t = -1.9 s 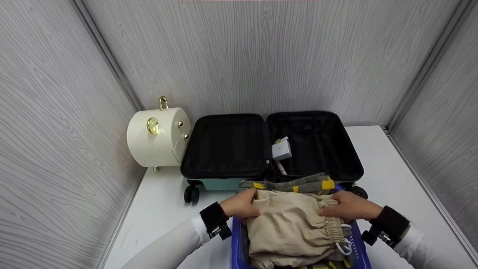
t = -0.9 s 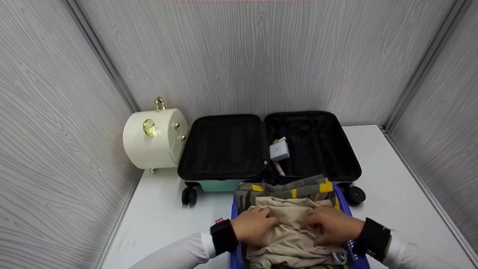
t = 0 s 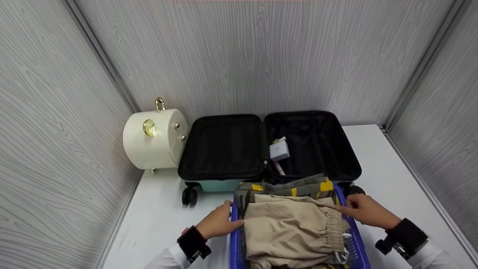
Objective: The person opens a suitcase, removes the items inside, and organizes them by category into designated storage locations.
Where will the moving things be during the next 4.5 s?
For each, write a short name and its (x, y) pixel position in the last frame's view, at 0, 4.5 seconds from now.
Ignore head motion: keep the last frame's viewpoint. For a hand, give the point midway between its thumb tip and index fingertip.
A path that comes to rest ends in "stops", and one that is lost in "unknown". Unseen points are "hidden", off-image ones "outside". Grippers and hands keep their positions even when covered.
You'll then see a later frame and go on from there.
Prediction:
left hand: (236, 208) (242, 172)

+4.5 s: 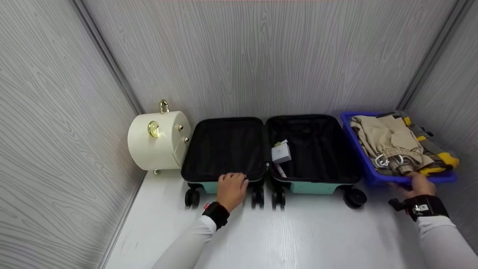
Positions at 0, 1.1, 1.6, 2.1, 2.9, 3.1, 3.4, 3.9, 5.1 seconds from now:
cream cosmetic case with drawers and gold handles: (159, 140) (159, 140) (159, 140) (159, 140) (147, 111) (146, 111) (147, 111) (145, 117) (140, 123)
left hand: (244, 174) (240, 166) (240, 167) (233, 158) (154, 105) (152, 105) (152, 108) (144, 118) (132, 122)

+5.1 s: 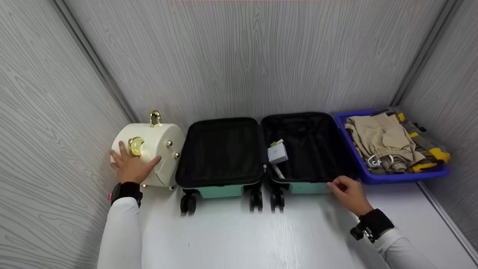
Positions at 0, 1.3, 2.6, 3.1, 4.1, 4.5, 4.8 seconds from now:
cream cosmetic case with drawers and gold handles: (148, 154) (141, 174) (134, 199) (132, 218) (157, 241) (192, 232) (209, 224)
left hand: (142, 147) (100, 153) (104, 179) (103, 196) (137, 217) (170, 205) (187, 196)
right hand: (326, 183) (327, 180) (315, 178) stops

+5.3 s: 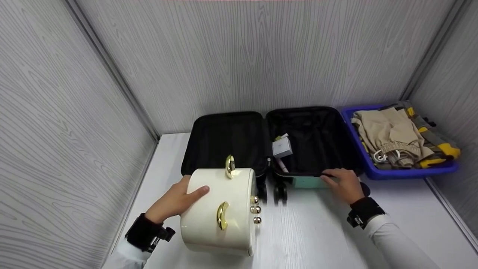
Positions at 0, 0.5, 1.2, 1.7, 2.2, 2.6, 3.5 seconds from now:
left hand: (201, 182) (204, 180) (220, 167) unknown
right hand: (318, 172) (317, 172) (252, 197) (252, 201) (269, 206) (278, 188) (285, 140)

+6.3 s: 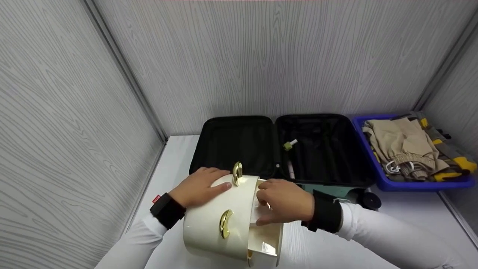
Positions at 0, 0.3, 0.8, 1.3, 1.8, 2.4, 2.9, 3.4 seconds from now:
right hand: (261, 210) (276, 197) (278, 214) (258, 211) (257, 219) (271, 220) (285, 218) (293, 143)

